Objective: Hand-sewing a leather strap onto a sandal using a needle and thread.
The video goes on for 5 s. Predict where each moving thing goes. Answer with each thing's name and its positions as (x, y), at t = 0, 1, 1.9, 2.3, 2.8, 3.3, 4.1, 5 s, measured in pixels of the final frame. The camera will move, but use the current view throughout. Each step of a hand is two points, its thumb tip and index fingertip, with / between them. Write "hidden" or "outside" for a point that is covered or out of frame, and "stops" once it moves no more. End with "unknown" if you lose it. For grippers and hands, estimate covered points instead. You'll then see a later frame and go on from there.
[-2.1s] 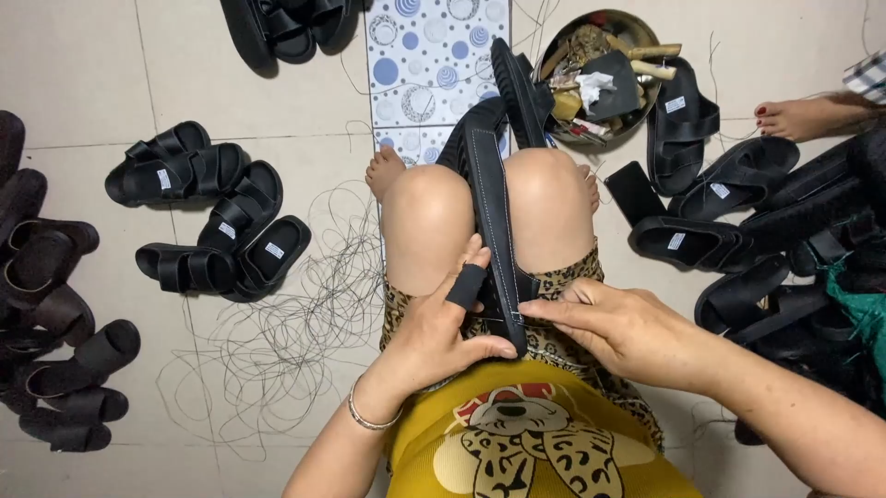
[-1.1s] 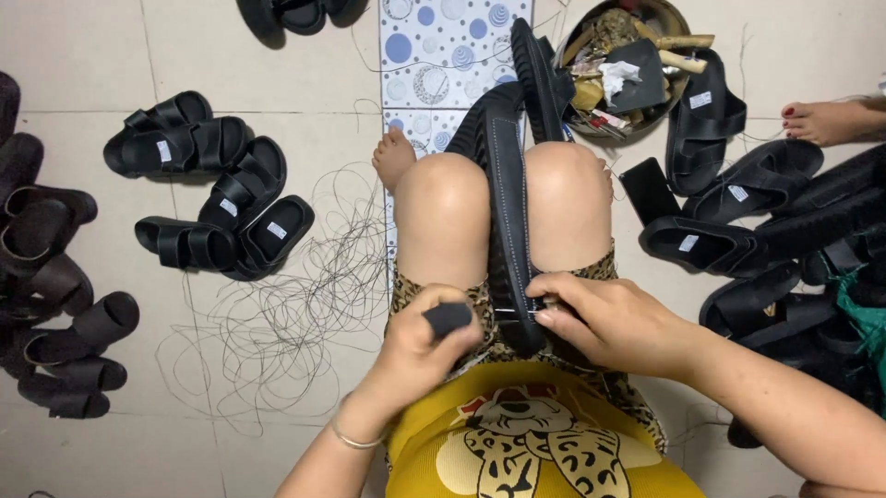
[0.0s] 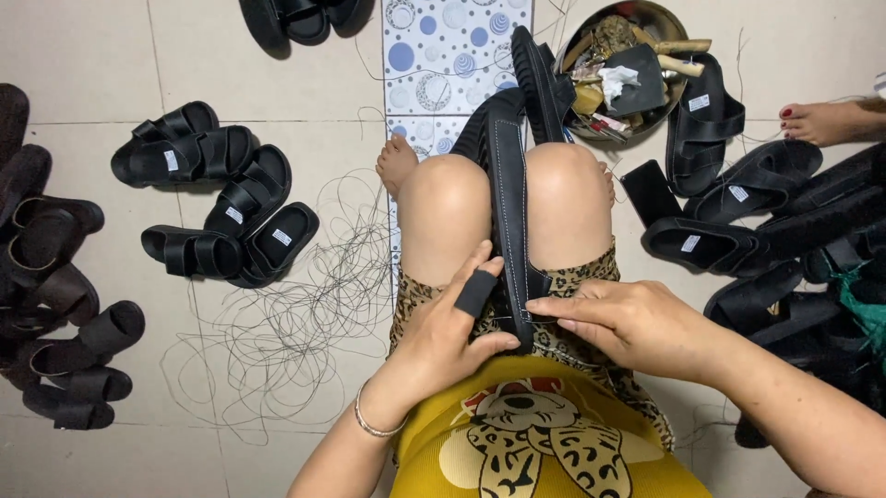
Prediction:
sewing awl with hooked needle: (565, 307) (556, 311) (628, 312) (633, 322) (638, 286) (622, 312) (587, 369) (581, 305)
dark sewing thread: hidden (525, 315) (573, 318) (566, 325) (566, 288) (563, 297) hidden hidden
left hand: (512, 347)/(497, 263) (519, 333)/(522, 314) (558, 340)/(504, 259) (541, 343)/(512, 263) (542, 361)/(510, 281) (413, 307)/(414, 290) (500, 335)/(456, 343) (409, 289)/(385, 251)
right hand: (577, 327)/(535, 310) (563, 322)/(546, 295) (630, 319)/(631, 337) (605, 327)/(597, 336) (610, 270)/(610, 263) (636, 273)/(639, 237) (542, 384)/(556, 394) (589, 319)/(560, 284)

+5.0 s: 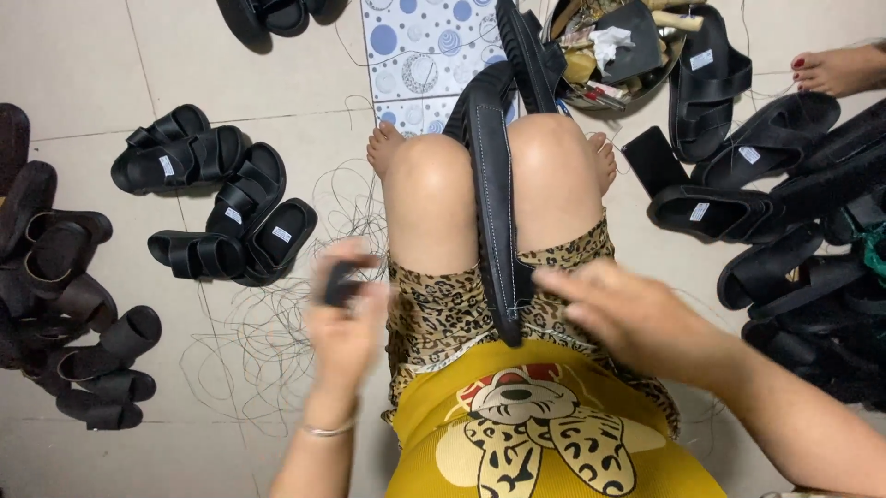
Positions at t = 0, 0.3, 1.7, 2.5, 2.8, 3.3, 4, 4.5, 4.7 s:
sewing awl with hooked needle: (574, 290) (554, 297) (567, 292) (606, 282) (571, 288) (526, 324) hidden hidden hidden
dark sewing thread: hidden hidden (506, 297) (489, 291) (521, 295) (477, 335) (468, 270) (447, 271) (433, 283)
left hand: (393, 285)/(365, 247) (511, 338)/(478, 234) (460, 301)/(447, 253) (399, 284)/(381, 267) (519, 334)/(507, 345) (452, 361)/(462, 377) (424, 238)/(441, 247) (332, 193)/(358, 201) (314, 226)/(301, 215)
right hand: (583, 305)/(552, 270) (559, 310)/(517, 286) (597, 304)/(558, 273) (574, 297)/(568, 294) (541, 301)/(539, 297) (495, 330)/(482, 324) (547, 332)/(551, 344) (571, 256)/(570, 282) (624, 239)/(602, 211)

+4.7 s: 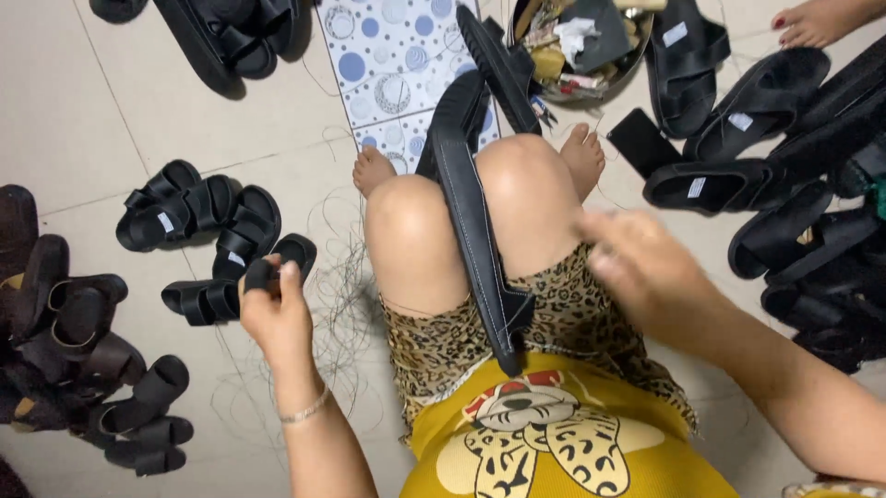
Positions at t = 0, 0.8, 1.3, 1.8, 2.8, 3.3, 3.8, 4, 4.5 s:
black sandal with white stitching: (478, 246) (468, 231) (460, 237) stops
sewing awl with hooked needle: hidden (528, 299) (500, 305) (520, 311) (558, 322) (550, 331) hidden hidden hidden
dark sewing thread: (415, 311) (436, 315) (453, 317) (501, 306) (505, 283) (506, 303) (481, 337) (461, 343) (513, 296)
left hand: (297, 266)/(283, 258) (505, 343)/(454, 268) (427, 338)/(434, 350) (345, 315)/(344, 301) (521, 329)/(511, 343) (525, 342)/(504, 352) (501, 389)/(492, 401) (398, 365)/(416, 371) (405, 370)/(446, 363)
right hand: (597, 248)/(574, 220) (545, 331)/(510, 303) (497, 317)/(483, 280) (585, 347)/(574, 344) (529, 293)/(527, 297) (522, 292)/(514, 296) (501, 331)/(480, 326) (482, 322)/(476, 320) (611, 235)/(601, 192)

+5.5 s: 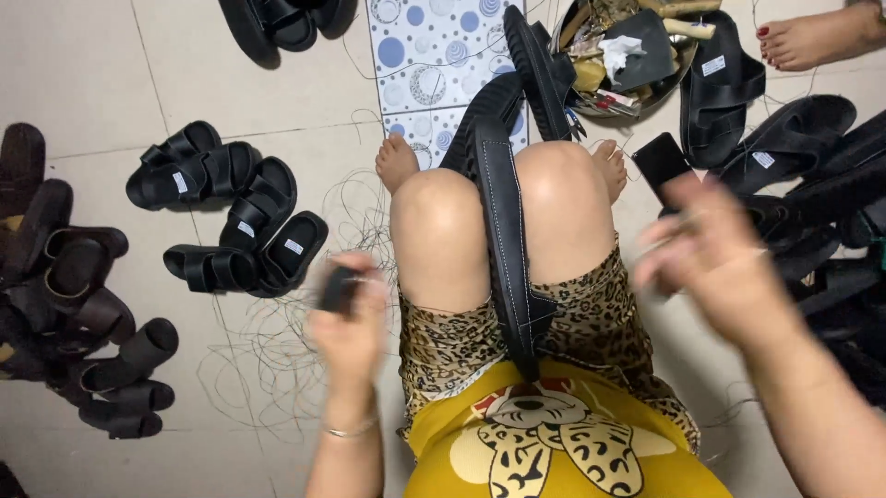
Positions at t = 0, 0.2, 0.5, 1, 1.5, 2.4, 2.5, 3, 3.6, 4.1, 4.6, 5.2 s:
sewing awl with hooked needle: (671, 232) (566, 327) (569, 315) (573, 316) (539, 311) (590, 324) (593, 318) hidden hidden (678, 251) (568, 306) (533, 295)
dark sewing thread: (443, 310) (449, 311) (457, 313) (471, 316) (486, 319) (532, 319) (539, 323) (499, 304) (452, 282) (437, 299) hidden hidden
left hand: (380, 283)/(364, 261) (518, 361)/(491, 269) (522, 371)/(491, 266) (534, 347)/(498, 268) (436, 347)/(442, 347) (416, 324)/(410, 321) (504, 378)/(503, 376) (405, 313)/(422, 295) (389, 226)/(400, 208) (312, 232)/(309, 245) (507, 363)/(489, 257) (527, 340)/(485, 253)
right hand: (662, 258)/(670, 186) (582, 341)/(556, 321) (587, 337)/(544, 316) (592, 347)/(545, 302) (540, 323)/(533, 300) (569, 340)/(566, 352) (570, 328)/(557, 342) (521, 311)/(514, 309) (574, 368)/(576, 367) (648, 221)/(652, 177) (586, 333)/(538, 311) (528, 303)/(519, 276)

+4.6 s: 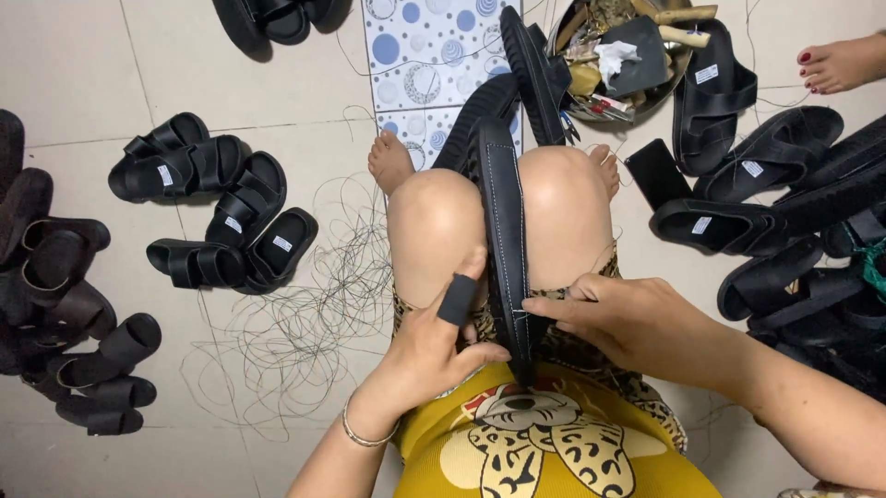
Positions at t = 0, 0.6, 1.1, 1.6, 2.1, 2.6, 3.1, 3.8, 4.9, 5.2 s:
black sandal with white stitching: (507, 249) (499, 230) (510, 249) (510, 249) (510, 249) (510, 249) (510, 249) (514, 238) (531, 281) (531, 272)
sewing awl with hooked needle: (561, 302) (526, 290) (537, 302) (591, 309) hidden hidden hidden hidden (577, 328) (579, 325)
dark sewing thread: hidden hidden (512, 308) (518, 304) (524, 326) (619, 231) (459, 287) (454, 300) hidden hidden
left hand: (499, 359)/(481, 253) (519, 336)/(478, 248) (497, 328)/(505, 301) (401, 299)/(381, 274) (543, 379)/(517, 387) (466, 365)/(432, 390) (335, 220)/(365, 199) (427, 266)/(415, 243) (530, 378)/(518, 268) (535, 374)/(522, 268)
right hand: (578, 329)/(531, 307) (520, 299)/(512, 271) (555, 312)/(535, 273) (569, 323)/(581, 341) (543, 316)/(522, 316) (794, 144)/(806, 108) (563, 364)/(540, 378) (493, 295)/(505, 212) (581, 346)/(543, 320) (589, 353)/(555, 322)

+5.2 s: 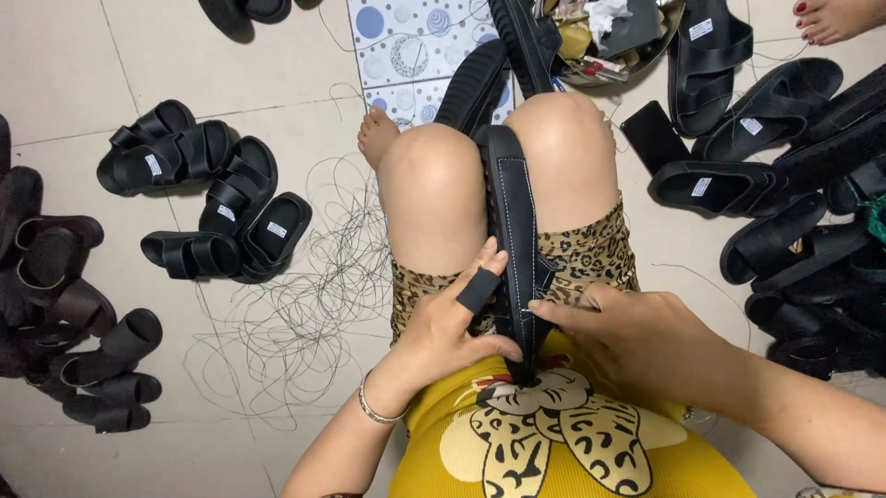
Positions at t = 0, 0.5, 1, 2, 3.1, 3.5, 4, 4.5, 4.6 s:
sewing awl with hooked needle: (570, 308) (542, 306) (670, 315) (609, 283) hidden hidden hidden (564, 309) (567, 310)
dark sewing thread: hidden (492, 313) (565, 326) (548, 298) (574, 304) (444, 277) (474, 303) hidden hidden
left hand: (524, 360)/(507, 249) (472, 342)/(474, 330) (450, 309)/(454, 288) (558, 356)/(533, 347) (460, 361)/(491, 355) (309, 199)/(343, 180) (372, 272)/(354, 232) (512, 359)/(488, 257) (513, 354)/(490, 258)
right hand: (581, 337)/(546, 306) (541, 319)/(531, 294) (667, 335)/(621, 292) (578, 290)/(559, 274) (650, 251)/(655, 203) (574, 332)/(571, 374) (608, 314)/(559, 273) (571, 365)/(531, 310) (575, 361)/(532, 308)

